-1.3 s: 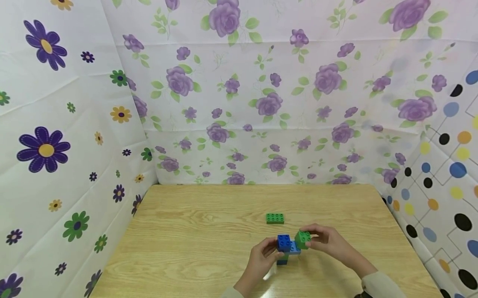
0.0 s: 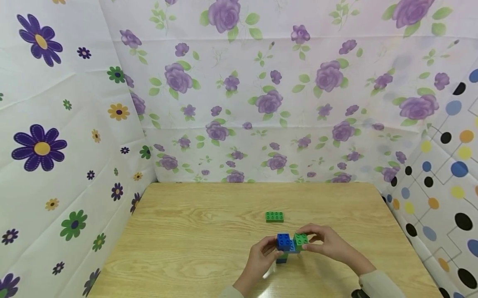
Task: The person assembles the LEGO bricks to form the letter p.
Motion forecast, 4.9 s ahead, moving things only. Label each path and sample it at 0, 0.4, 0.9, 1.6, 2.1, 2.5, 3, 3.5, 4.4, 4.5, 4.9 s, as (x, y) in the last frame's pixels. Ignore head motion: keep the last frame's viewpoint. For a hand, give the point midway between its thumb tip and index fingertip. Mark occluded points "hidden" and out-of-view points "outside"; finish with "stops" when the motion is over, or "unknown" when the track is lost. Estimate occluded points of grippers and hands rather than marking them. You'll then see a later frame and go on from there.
long flat green brick: (274, 217) (274, 217) (274, 217) (274, 217) (274, 217) (274, 217) (274, 217) (276, 218) (281, 216) (283, 216) (288, 217)
right hand: (295, 236) (294, 236) (295, 233) (291, 211) (282, 208) (277, 211) (275, 215) (277, 214) (282, 213) (284, 213) (291, 214)

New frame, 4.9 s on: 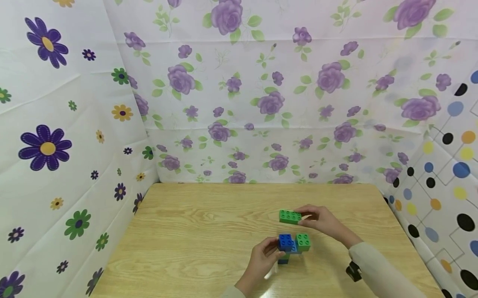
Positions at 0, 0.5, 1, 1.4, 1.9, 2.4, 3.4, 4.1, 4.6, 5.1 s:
long flat green brick: (290, 217) (291, 222) (293, 232) (292, 236) stops
right hand: (292, 214) (294, 219) (297, 228) (295, 232) (295, 234) (285, 233) (285, 234) (292, 231) (301, 234) (302, 237)

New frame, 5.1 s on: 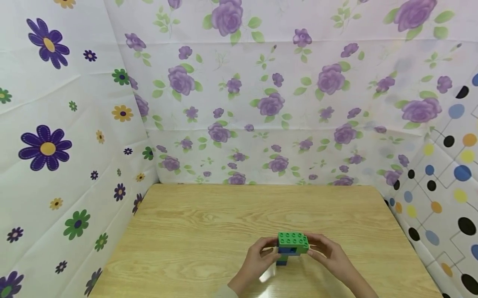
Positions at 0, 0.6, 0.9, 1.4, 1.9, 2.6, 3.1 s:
small square green brick: (302, 248) (300, 242) (297, 236) (296, 230) (295, 230) (293, 229) (291, 229)
long flat green brick: (291, 239) (289, 230) (287, 224) (285, 219) (286, 218) (283, 218) (281, 219)
blue and green brick assembly: (285, 252) (284, 249) (282, 245) (282, 242) stops
left hand: (276, 244) (274, 238) (272, 233) stops
right hand: (301, 239) (299, 233) (297, 228) (296, 223) (295, 224) (294, 226) (292, 227)

